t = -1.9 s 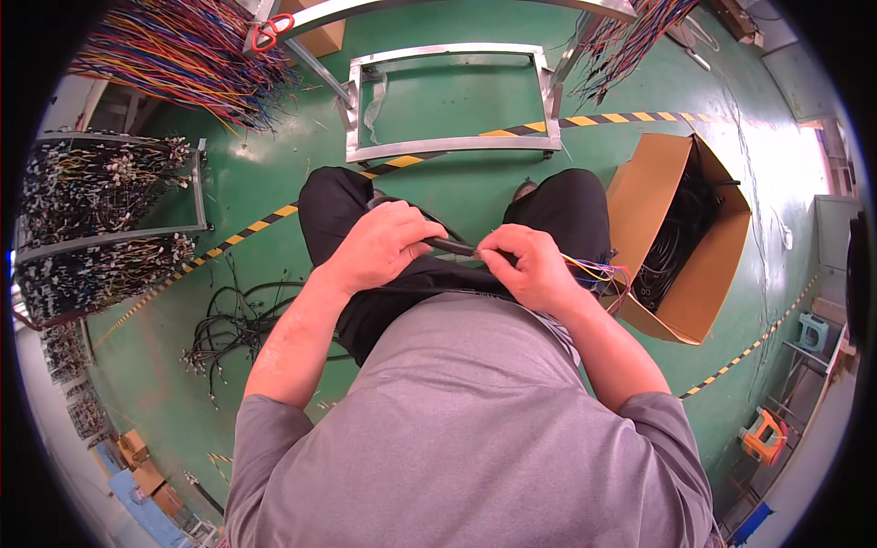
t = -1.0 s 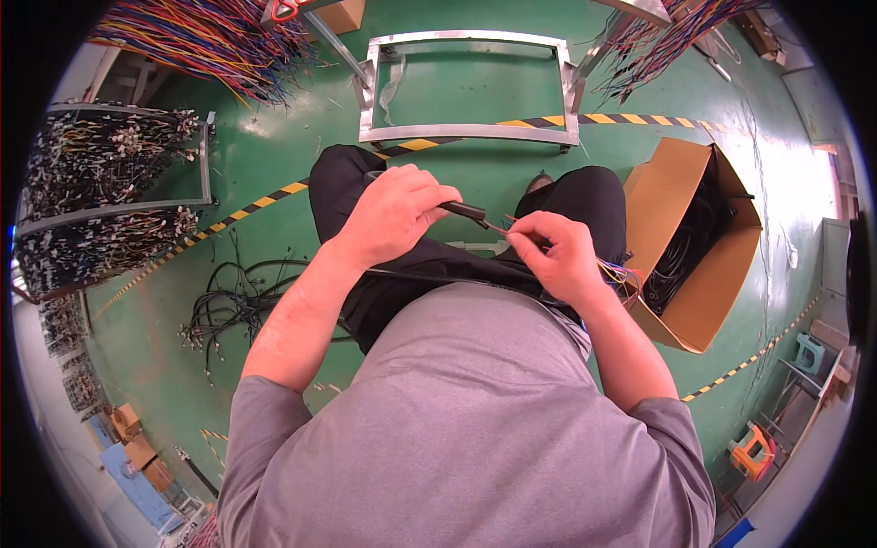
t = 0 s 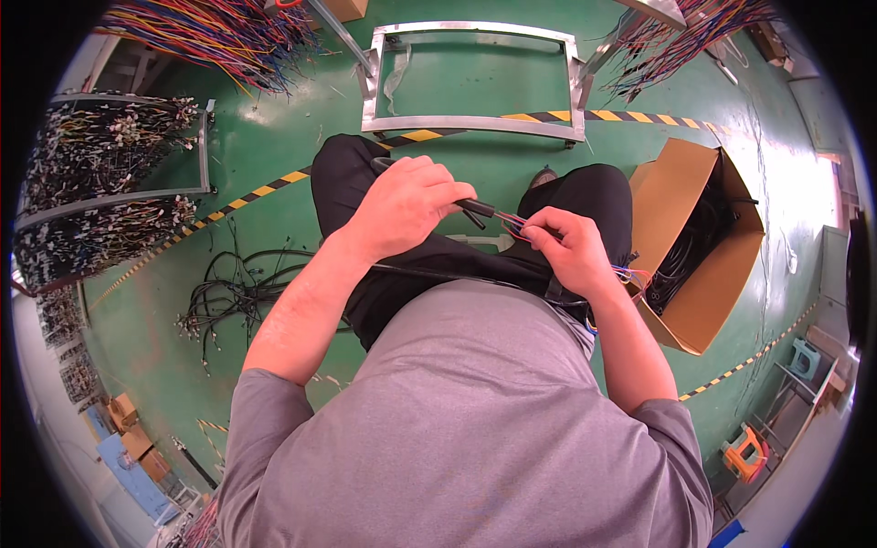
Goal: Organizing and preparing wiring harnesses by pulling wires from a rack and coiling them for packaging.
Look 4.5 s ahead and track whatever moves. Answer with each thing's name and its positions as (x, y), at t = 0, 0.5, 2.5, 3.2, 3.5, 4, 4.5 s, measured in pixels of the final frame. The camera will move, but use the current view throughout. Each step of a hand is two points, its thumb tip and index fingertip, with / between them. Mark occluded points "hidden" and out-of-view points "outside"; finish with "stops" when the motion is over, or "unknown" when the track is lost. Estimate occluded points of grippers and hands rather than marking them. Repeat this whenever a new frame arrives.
black cable sleeve: (474, 207) (485, 216) (360, 261) (488, 246) (502, 246) (475, 221) (484, 249)
multicolored wire bundle: (619, 274) (618, 275) (535, 235) (495, 222) (484, 199) (522, 214) (524, 232)
left hand: (452, 212)/(469, 198) (461, 217)/(478, 205) (523, 256)/(515, 268) (514, 200)/(515, 214) (520, 209)/(520, 210) (477, 170)/(489, 184) (501, 199)/(503, 202)
right hand: (527, 233)/(526, 230) (523, 232)/(526, 232) (557, 250)/(564, 245) (547, 281)/(546, 282) (520, 268)/(522, 258) (539, 246)/(527, 260) (551, 215)/(537, 221)

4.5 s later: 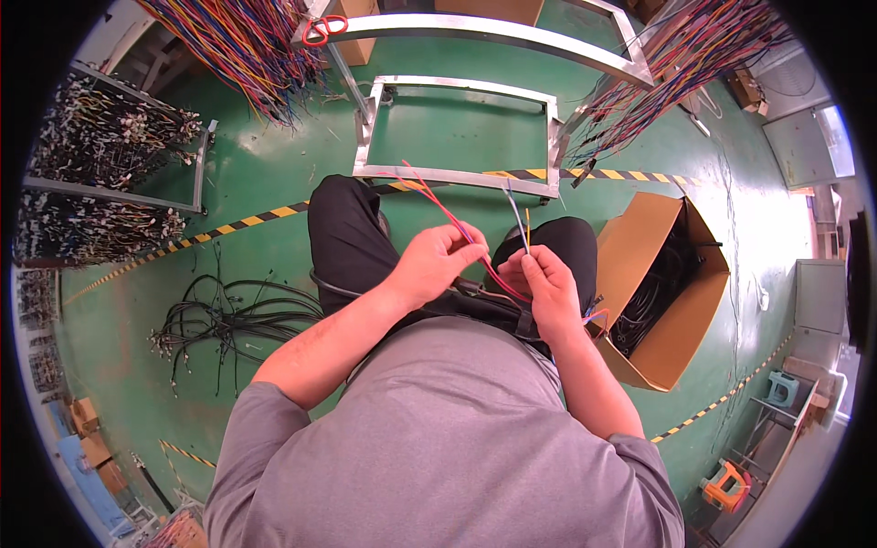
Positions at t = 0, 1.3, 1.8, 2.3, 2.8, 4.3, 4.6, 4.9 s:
black cable sleeve: (463, 285) (341, 291) stops
multicolored wire bundle: (499, 271) (486, 250) (495, 264) (495, 256) (519, 267) (500, 252) stops
left hand: (480, 242)/(481, 245) (484, 250)/(486, 253) (485, 266)/(481, 264) (490, 277)/(484, 266) (489, 313)/(477, 301) (487, 255)/(490, 250) stops
right hand: (523, 258)/(510, 263) (482, 272)/(483, 256) (502, 258)/(496, 253) (487, 259)/(487, 250) (530, 221)/(517, 227) (497, 253)/(484, 272) (493, 256)/(474, 253) (491, 259)/(473, 252)

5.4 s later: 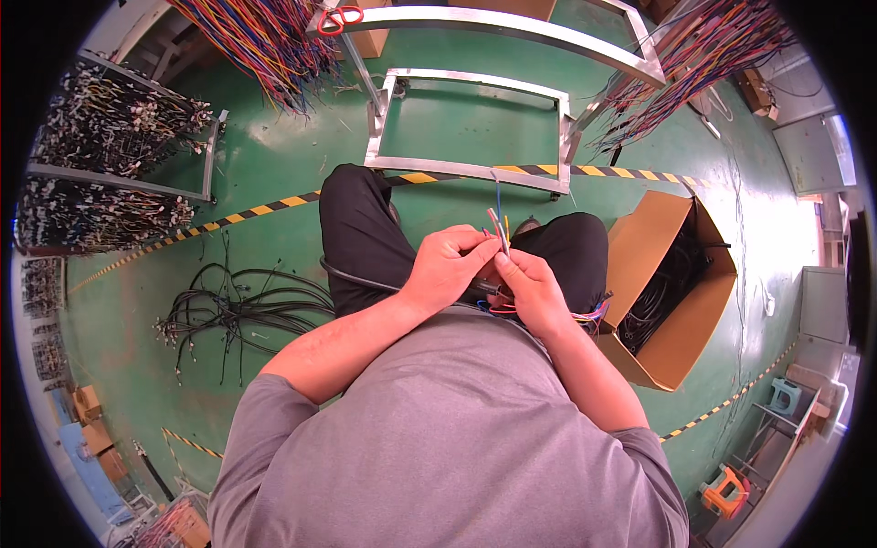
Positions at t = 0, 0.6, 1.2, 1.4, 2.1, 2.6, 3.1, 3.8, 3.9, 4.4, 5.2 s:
multicolored wire bundle: (502, 247) (493, 253) (498, 256) (497, 256) (493, 262) (504, 285) (508, 297) (510, 298) (509, 298) (510, 300) (510, 288)
left hand: (493, 245)/(500, 246) (488, 239)/(497, 249) (493, 250)/(504, 255) (495, 254)/(503, 258) (485, 242)/(490, 245) (500, 263)/(500, 266) (510, 278)/(506, 281) (511, 278)/(507, 280) (510, 277)/(507, 280) (507, 274)/(502, 280) (504, 258)/(505, 266)
right hand: (498, 256)/(479, 265) (491, 267)/(480, 288) (495, 263)/(489, 289) (492, 268)/(496, 299) (503, 263)/(506, 270) (510, 236)/(503, 231) (507, 229)/(508, 220) (507, 243)/(507, 244) (509, 242)/(505, 240) (504, 264)/(498, 244) (517, 247)/(493, 240)

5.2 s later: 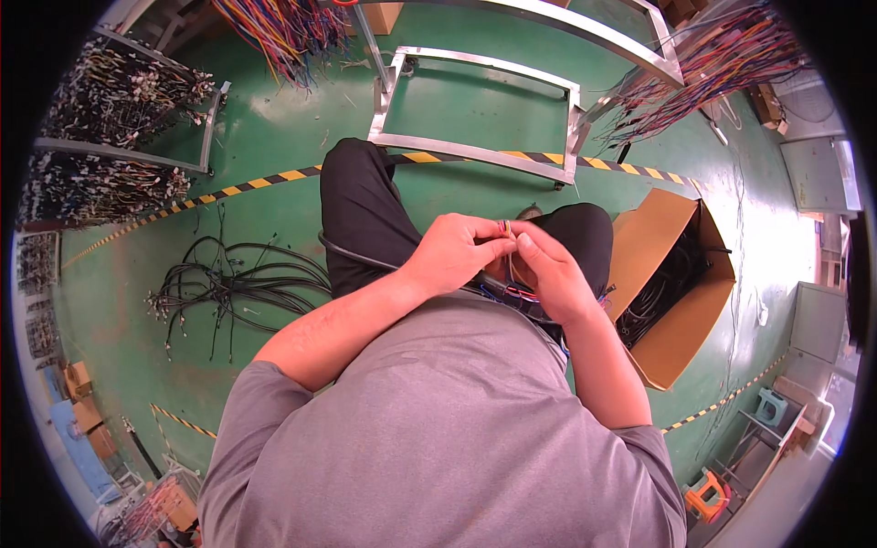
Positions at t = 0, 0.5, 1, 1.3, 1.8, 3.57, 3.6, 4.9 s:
black cable sleeve: (356, 258) (359, 257) (355, 256) (470, 234) (476, 238) (477, 246) stops
multicolored wire bundle: (515, 274) (510, 261) (508, 244) (542, 247) (522, 261) (518, 267) (518, 267) (510, 266)
left hand: (511, 243)/(511, 250) (497, 236)/(494, 238) (488, 226)/(484, 231) (481, 230)/(485, 225) (485, 253)/(489, 235) (488, 261)/(494, 247) stops
right hand: (525, 232)/(500, 223) (517, 250)/(509, 261) (523, 251)/(519, 245) (561, 249)/(556, 258) (548, 271)/(545, 281) (540, 278)/(537, 283) (540, 278)/(537, 283) (529, 277)/(529, 278)

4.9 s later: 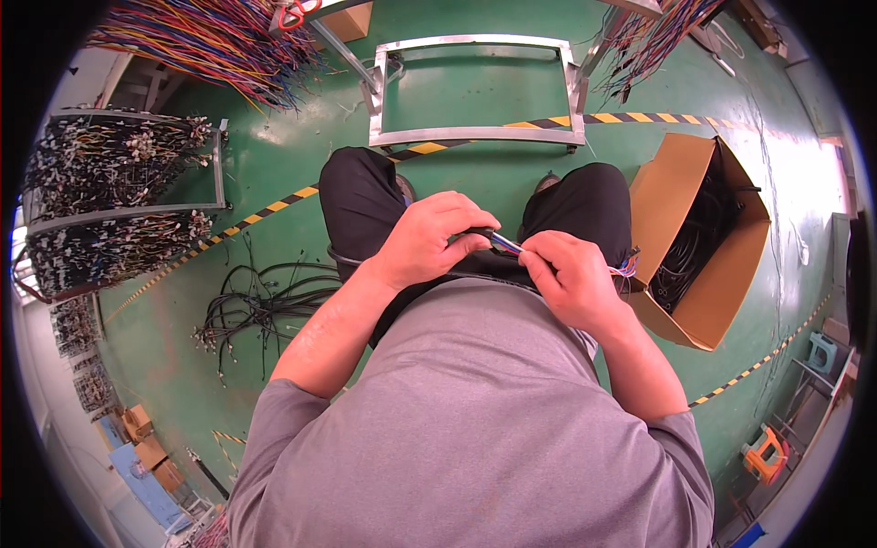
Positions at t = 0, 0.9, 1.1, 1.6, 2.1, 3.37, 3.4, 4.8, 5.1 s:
black cable sleeve: (477, 233) (468, 232) (470, 238) (453, 232) (456, 234) (479, 227) (480, 226) (467, 232) (495, 244)
multicolored wire bundle: (508, 247) (529, 234) (545, 232) (557, 248) (524, 239) (523, 236) (521, 235) (524, 248) (612, 255)
left hand: (485, 245)/(493, 224) (488, 233)/(487, 226) (486, 243)/(483, 235) (470, 234)/(465, 228) (473, 239)/(469, 229) (497, 237)/(487, 226) (497, 237)/(487, 226) (488, 246)/(476, 239) (509, 256)/(500, 244)
right hand: (530, 255)/(532, 256) (554, 244)/(547, 241) (578, 220)/(572, 211) (622, 281)/(621, 261) (556, 249)/(552, 252) (547, 249)/(556, 255) (547, 249)/(554, 251) (547, 265)/(563, 265) (521, 261)/(536, 263)

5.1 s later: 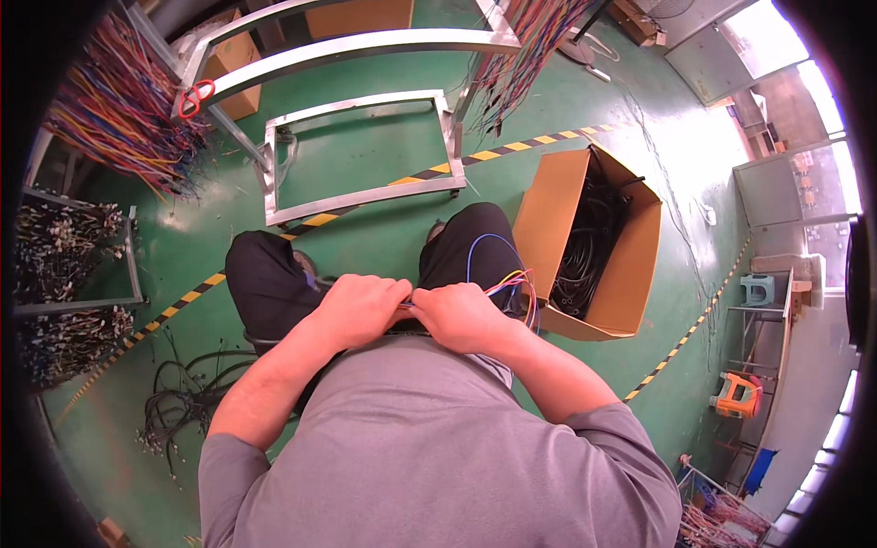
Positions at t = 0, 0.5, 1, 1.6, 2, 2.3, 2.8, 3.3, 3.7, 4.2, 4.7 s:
black cable sleeve: (391, 301) (392, 302) (388, 304) (395, 302) (392, 300) (393, 300) (392, 277) (385, 285) stops
multicolored wire bundle: (500, 284) (496, 280) (498, 282) (496, 281) (492, 279) (496, 279) (492, 273) (493, 268) (445, 248) (480, 257) (488, 262)
left hand: (405, 309)/(395, 300) (402, 308)/(390, 301) (397, 310)/(397, 299) (401, 314)/(394, 299) (409, 311)/(392, 302) (404, 307)/(389, 300) (402, 287)/(390, 280) (396, 276)/(385, 268) (391, 265)/(375, 264) (375, 271)/(368, 266) (372, 271)/(366, 267)
right hand: (417, 311)/(431, 310) (421, 299)/(433, 299) (421, 305)/(430, 304) (422, 307)/(433, 308) (417, 305)/(427, 306) (426, 302)/(436, 301) (416, 280)/(427, 282) (424, 270)/(428, 270) (468, 266)/(468, 261) (525, 279)/(522, 293) (537, 307)/(537, 299)

